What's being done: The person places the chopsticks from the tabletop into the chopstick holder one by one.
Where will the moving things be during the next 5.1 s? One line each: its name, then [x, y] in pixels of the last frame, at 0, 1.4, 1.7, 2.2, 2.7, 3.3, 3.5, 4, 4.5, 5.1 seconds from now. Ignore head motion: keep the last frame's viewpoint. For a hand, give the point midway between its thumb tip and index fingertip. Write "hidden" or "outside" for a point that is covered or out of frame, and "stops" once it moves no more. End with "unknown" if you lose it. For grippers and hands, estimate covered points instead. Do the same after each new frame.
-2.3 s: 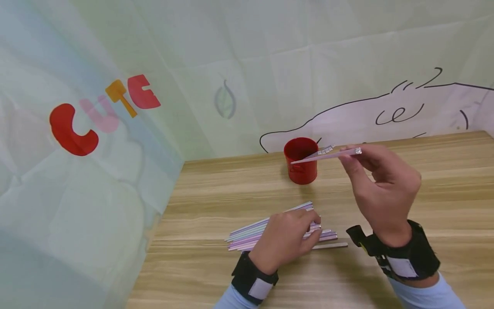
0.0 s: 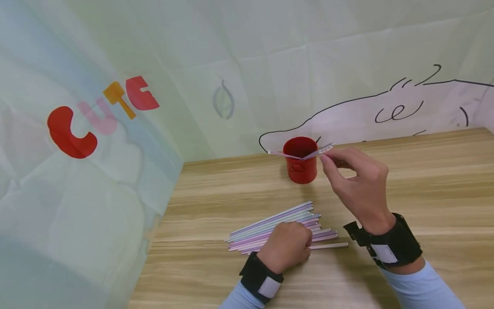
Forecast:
cream chopstick: [315, 246] [310, 197] [305, 190] [305, 187] [318, 170] [326, 155] [324, 156] [324, 154] [314, 156] [308, 156]
left hand: [295, 245] [296, 201] [292, 195] [291, 194] [293, 198] [305, 211] [307, 217] [306, 226] [298, 237] [296, 236]
right hand: [313, 158] [317, 155] [306, 167] [300, 180] [317, 163] [327, 150] [322, 151] [322, 149] [311, 154] [309, 157]

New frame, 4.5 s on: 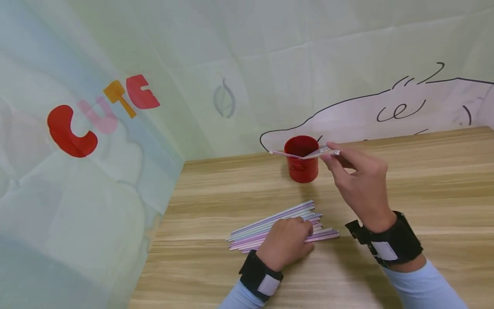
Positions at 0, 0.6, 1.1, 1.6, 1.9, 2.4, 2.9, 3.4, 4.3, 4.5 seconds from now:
pink chopstick: hidden hidden [288, 238] [291, 231] [302, 226] [306, 205] [300, 191] [302, 191] [319, 162] [325, 154]
left hand: [300, 237] [298, 235] [293, 236] [297, 228] [297, 221] [295, 206] [290, 197] [292, 197] [299, 210] [301, 215]
right hand: [313, 153] [311, 156] [312, 156] [313, 158] [311, 158] [305, 168] [294, 183] [295, 184] [321, 154] [327, 151]

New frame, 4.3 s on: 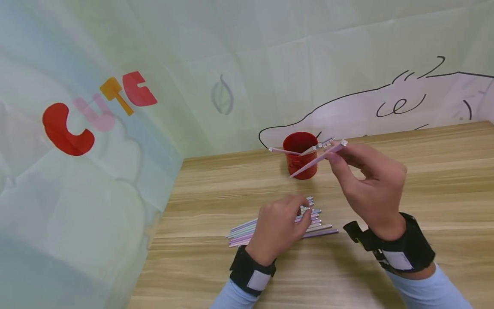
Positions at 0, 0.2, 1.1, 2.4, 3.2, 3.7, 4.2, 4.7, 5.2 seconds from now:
pink chopstick: [317, 160] [323, 151] [315, 150] [281, 150] stops
purple chopstick: [304, 236] [304, 236] [304, 236] [313, 236] [306, 233] [308, 223] [307, 202] [305, 196] [309, 194]
left hand: [298, 207] [300, 212] [300, 220] [294, 234] [303, 228] [305, 218] [296, 198] [293, 194] [293, 194]
right hand: [320, 151] [326, 148] [313, 148] [312, 152] [313, 154] [313, 155] [307, 162] [301, 172] [299, 177]

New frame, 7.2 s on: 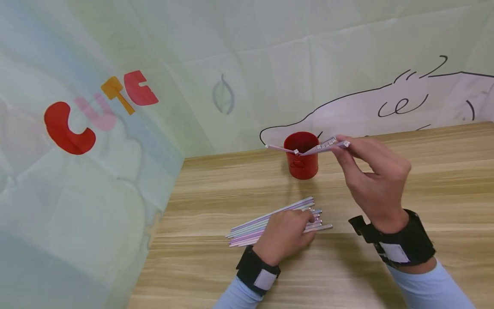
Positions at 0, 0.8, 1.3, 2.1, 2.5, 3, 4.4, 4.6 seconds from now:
beige chopstick: [305, 231] [305, 231] [307, 233] [303, 236] [307, 229] [310, 215] [301, 185] [310, 177]
left hand: [304, 224] [295, 231] [294, 231] [300, 232] [309, 223] [306, 209] [296, 196] [298, 197]
right hand: [323, 145] [312, 151] [313, 153] [312, 156] [314, 156] [313, 159] [302, 178] [307, 170]

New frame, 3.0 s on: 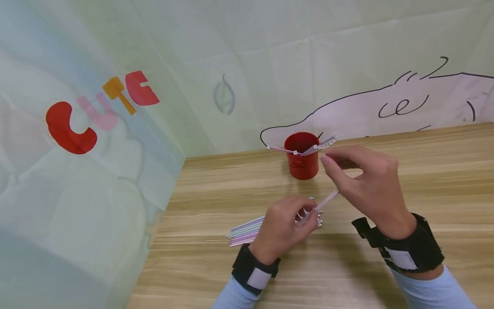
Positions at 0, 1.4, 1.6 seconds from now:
beige chopstick: [310, 215] [309, 189] [314, 179]
left hand: [307, 210] [296, 196] [298, 197]
right hand: [314, 159] [303, 179] [307, 170]

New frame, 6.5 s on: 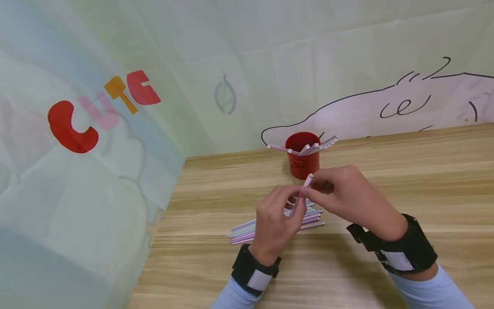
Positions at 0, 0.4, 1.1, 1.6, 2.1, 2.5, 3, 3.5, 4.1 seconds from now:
white chopstick: [298, 197] [299, 197] [323, 162] [358, 130] [341, 138] [321, 145] hidden hidden hidden
left hand: [294, 193] [295, 193] [301, 201] [306, 217] [293, 227] [292, 227] [292, 227] [297, 222] [303, 217]
right hand: [294, 192] [295, 192] [340, 146] [381, 128] [347, 134] [335, 138] [333, 142] [330, 147] [325, 151]

